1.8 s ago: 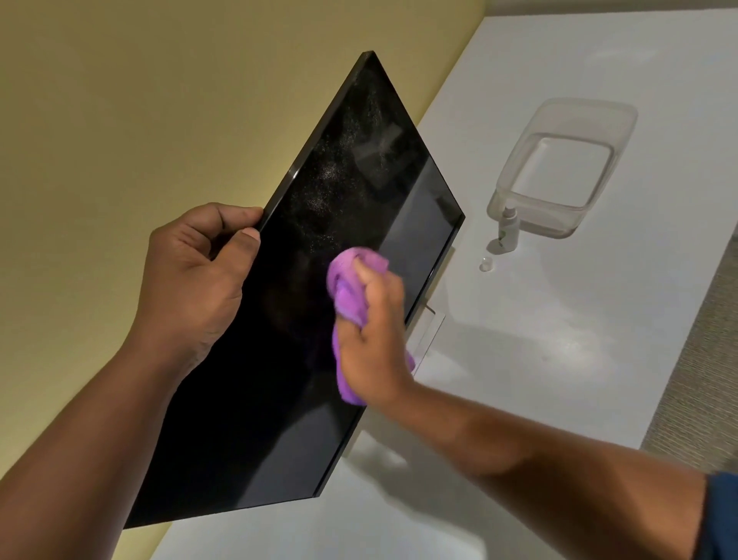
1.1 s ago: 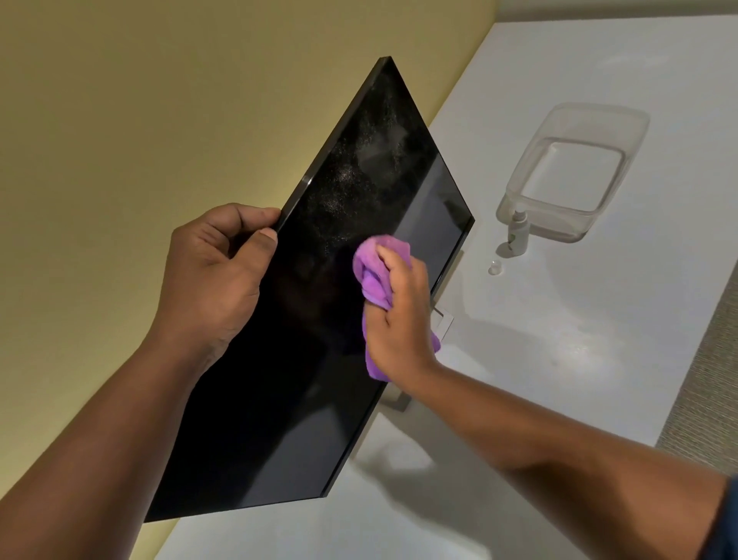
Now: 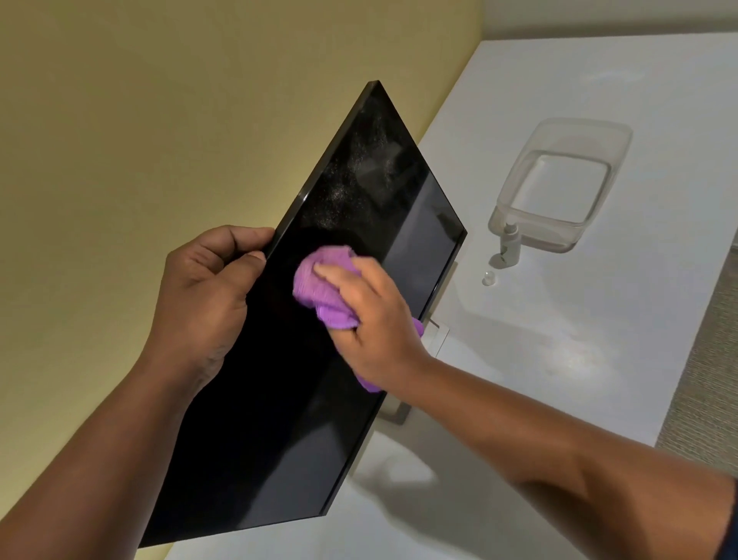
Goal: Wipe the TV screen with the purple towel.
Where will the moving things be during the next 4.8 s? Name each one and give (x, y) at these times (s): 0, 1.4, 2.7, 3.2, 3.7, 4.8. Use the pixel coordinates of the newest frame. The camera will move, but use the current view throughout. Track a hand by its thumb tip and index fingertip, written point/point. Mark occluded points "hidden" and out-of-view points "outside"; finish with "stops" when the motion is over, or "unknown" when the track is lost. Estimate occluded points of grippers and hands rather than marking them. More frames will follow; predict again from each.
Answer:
purple towel: (334, 300) (329, 301) (328, 308) (338, 279) (323, 264) (389, 291)
left hand: (259, 256)/(276, 232) (243, 271)/(243, 217) (252, 280)/(259, 223) (253, 276)/(261, 218) (254, 279)/(280, 221) (285, 203)/(297, 193)
right hand: (326, 305)/(320, 262) (274, 240)/(272, 233) (273, 241)/(265, 234) (293, 208)/(292, 210) (292, 236)/(279, 204) (391, 290)/(388, 245)

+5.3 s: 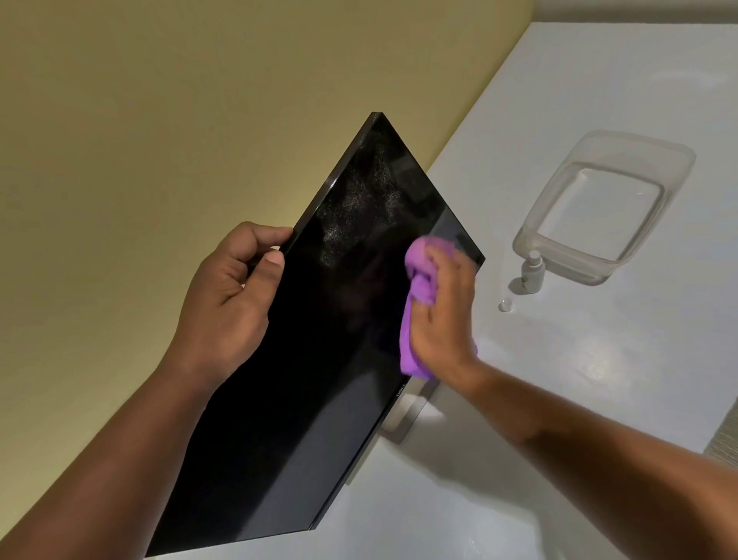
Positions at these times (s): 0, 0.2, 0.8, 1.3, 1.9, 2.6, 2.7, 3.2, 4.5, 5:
purple towel: (421, 294) (388, 296) (430, 262) (426, 237) (423, 238) (443, 167) (438, 161) (442, 157) (434, 182) (426, 230)
right hand: (419, 288)/(422, 244) (389, 310)/(384, 266) (435, 243)/(442, 199) (424, 233)/(438, 182) (426, 235)/(427, 186) (398, 119)/(356, 108) (375, 131)/(338, 139) (394, 122)/(348, 127) (418, 121)/(365, 107) (317, 222)/(300, 224)

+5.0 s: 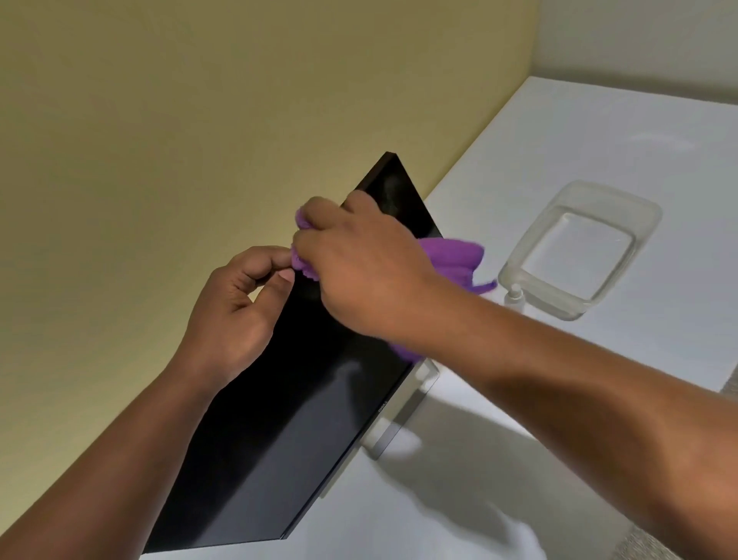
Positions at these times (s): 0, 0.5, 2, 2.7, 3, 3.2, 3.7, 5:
purple towel: (421, 266) (354, 305) (329, 289) (377, 288) (378, 340) (410, 276) (380, 265) (372, 316)
right hand: (324, 250)/(307, 250) (324, 281)/(307, 242) (334, 312)/(326, 263) (383, 307)/(380, 248) (390, 342)/(383, 294) (405, 290)/(420, 233) (378, 277)/(394, 217) (311, 259)/(303, 242)

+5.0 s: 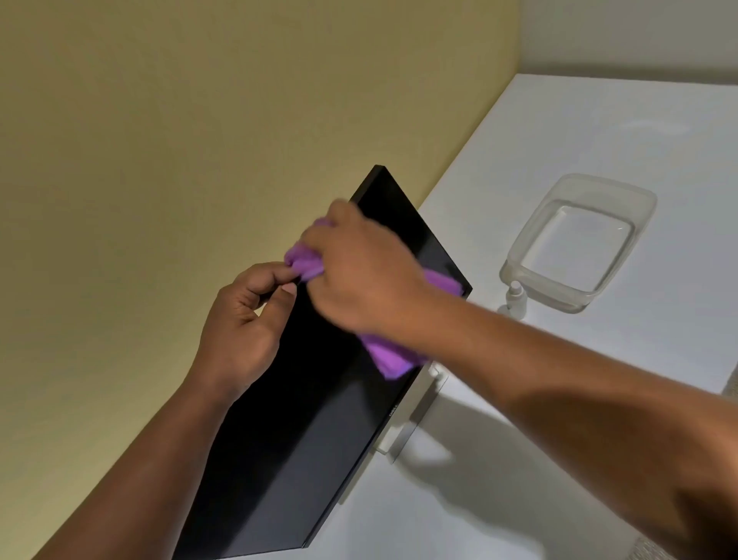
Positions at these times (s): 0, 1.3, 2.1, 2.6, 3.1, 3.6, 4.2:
purple towel: (375, 318) (406, 250) (403, 248) (473, 314) (407, 248) (408, 383) (436, 334)
right hand: (313, 266)/(304, 250) (375, 199)/(360, 176) (371, 200)/(352, 186) (459, 256)/(457, 267) (413, 224)/(397, 180) (412, 365)/(438, 330) (444, 301)/(459, 282)

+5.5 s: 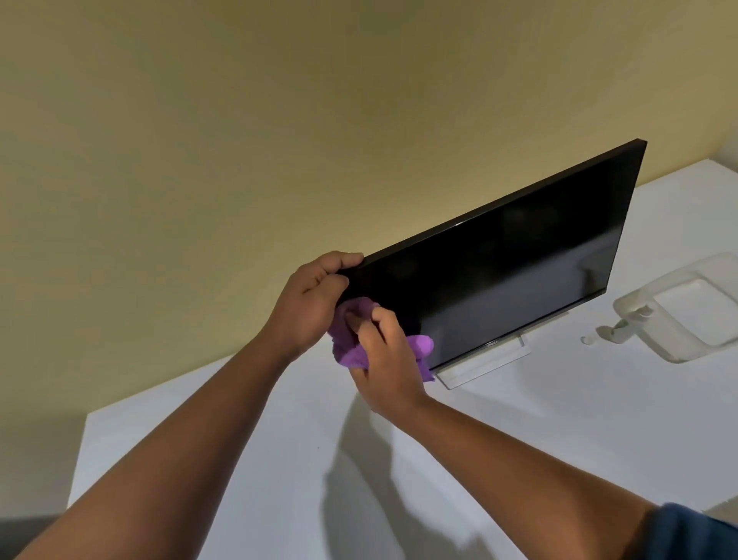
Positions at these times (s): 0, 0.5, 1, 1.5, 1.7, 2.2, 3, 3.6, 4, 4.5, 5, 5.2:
purple towel: (357, 341) (405, 401) (394, 382) (492, 278) (421, 299) (494, 252) (611, 210) (610, 204) (616, 204) (595, 288) (551, 316) (512, 344)
left hand: (338, 281)/(362, 263) (367, 264)/(368, 272) (386, 242)/(367, 274) (401, 243)/(421, 230) (412, 240)/(435, 224) (432, 232)/(443, 229) (469, 207)/(474, 220) (461, 212)/(484, 203) (456, 214)/(489, 201) (454, 218)/(489, 203) (454, 216)/(484, 203) (459, 214)/(485, 204)
right hand: (355, 354)/(352, 323) (414, 409)/(406, 383) (399, 376)/(412, 354) (487, 264)/(514, 243) (426, 303)/(440, 263) (501, 246)/(526, 213) (639, 159)/(629, 137) (619, 157)/(603, 152) (639, 147)/(621, 143) (623, 245)/(613, 250) (591, 300)/(586, 294) (548, 326)/(540, 323)

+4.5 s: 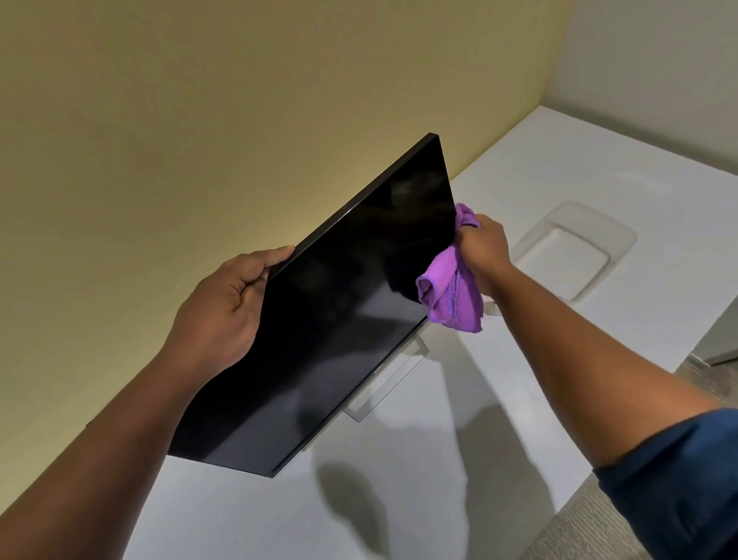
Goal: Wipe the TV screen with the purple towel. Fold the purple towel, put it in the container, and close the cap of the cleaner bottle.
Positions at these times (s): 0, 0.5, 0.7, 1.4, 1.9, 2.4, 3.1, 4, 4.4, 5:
purple towel: (452, 283) (428, 316) (396, 360) (263, 535) outside (214, 430) (554, 277) (609, 163) (666, 131) (614, 153)
left hand: (255, 275)/(288, 248) (255, 272)/(285, 248) (256, 272)/(286, 249) (146, 365)/(176, 349) (108, 413)/(132, 374) (75, 403)/(105, 399) (556, 267)/(515, 196) (603, 130)/(607, 96) (657, 91)/(627, 87) (578, 135)/(562, 130)
right hand: (464, 232)/(456, 240) (457, 291)/(454, 283) (426, 330)/(416, 330) (268, 491)/(265, 486) (131, 470)/(106, 491) (205, 365)/(196, 356) (577, 192)/(517, 183) (635, 107)/(600, 71) (673, 101)/(661, 39) (667, 137)/(603, 155)

